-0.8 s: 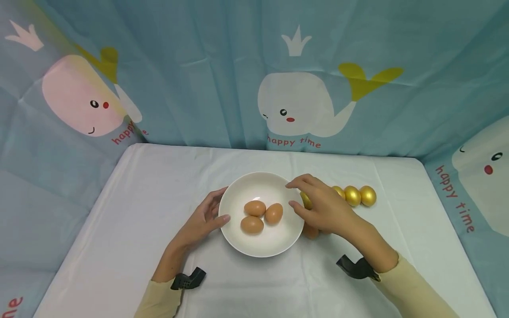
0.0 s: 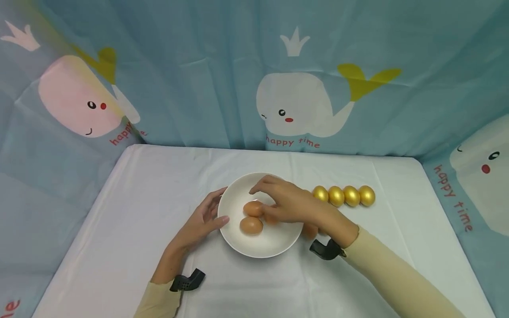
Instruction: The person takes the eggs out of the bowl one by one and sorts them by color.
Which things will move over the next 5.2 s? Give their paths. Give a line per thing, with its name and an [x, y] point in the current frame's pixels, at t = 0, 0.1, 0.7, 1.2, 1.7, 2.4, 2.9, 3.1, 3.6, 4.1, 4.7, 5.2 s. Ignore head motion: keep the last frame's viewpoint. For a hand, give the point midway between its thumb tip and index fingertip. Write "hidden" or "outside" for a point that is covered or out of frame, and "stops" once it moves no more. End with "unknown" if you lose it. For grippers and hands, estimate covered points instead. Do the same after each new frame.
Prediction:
brown egg: [254, 209] [254, 209] [254, 209] [248, 209] [246, 209] [249, 204] [269, 195] [278, 193] [321, 199] [339, 206] [342, 212] [341, 216]
right hand: [249, 202] [246, 200] [242, 207] [243, 214] [241, 213] [242, 209] [259, 199] [271, 197] [314, 199] [332, 203] [338, 211] [336, 214]

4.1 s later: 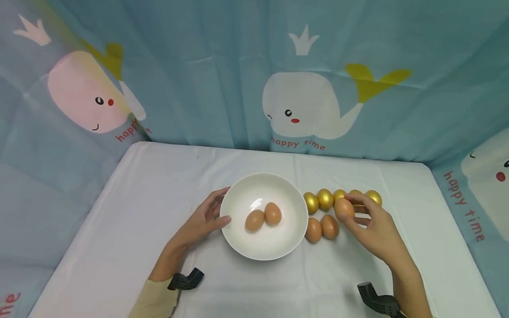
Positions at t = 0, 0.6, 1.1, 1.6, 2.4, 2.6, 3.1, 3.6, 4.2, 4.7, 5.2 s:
brown egg: [344, 209] [348, 216] [347, 220] stops
right hand: [337, 206] [343, 214] [342, 217] [341, 218] [339, 220] [339, 219] [341, 216] [334, 204] [311, 199] [286, 195] [270, 194]

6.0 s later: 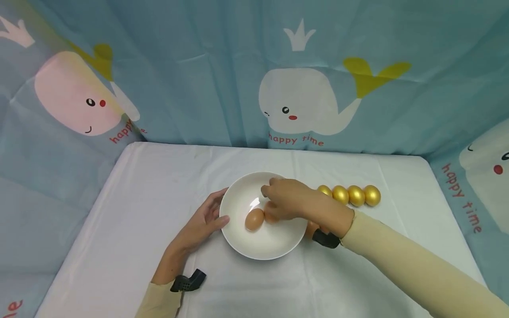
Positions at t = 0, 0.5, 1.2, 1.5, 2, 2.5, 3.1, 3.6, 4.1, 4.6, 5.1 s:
brown egg: [272, 213] [269, 213] [263, 210] [265, 210] [273, 208] [284, 204] [304, 200] [333, 201] [352, 207] [362, 209] [363, 215]
right hand: [263, 206] [260, 211] [253, 215] [257, 215] [266, 212] [277, 208] [297, 203] [327, 202] [347, 205] [358, 209] [358, 214]

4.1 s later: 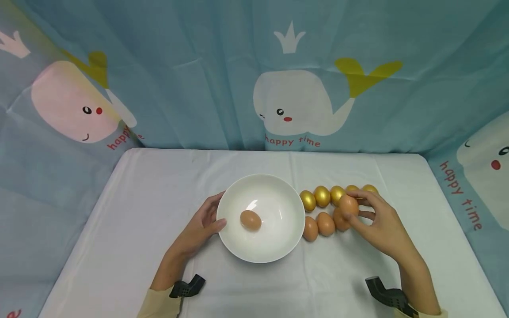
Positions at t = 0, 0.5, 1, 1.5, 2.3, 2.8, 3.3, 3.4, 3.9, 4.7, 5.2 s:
brown egg: [348, 207] [358, 209] [360, 215] [359, 218] stops
right hand: [344, 206] [356, 209] [356, 214] [353, 216] [352, 217] [354, 212] [336, 202] [330, 201] [292, 196] [241, 211] [241, 215]

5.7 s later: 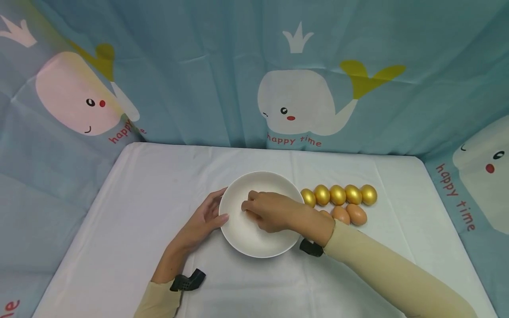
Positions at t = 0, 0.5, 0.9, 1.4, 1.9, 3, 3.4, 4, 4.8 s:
brown egg: [253, 214] [255, 216] [259, 211] [271, 200] [296, 192] [363, 204] [373, 204] [378, 214] [374, 217]
right hand: [243, 216] [246, 218] [250, 214] [263, 205] [290, 195] [358, 204] [367, 204] [372, 213] [366, 217]

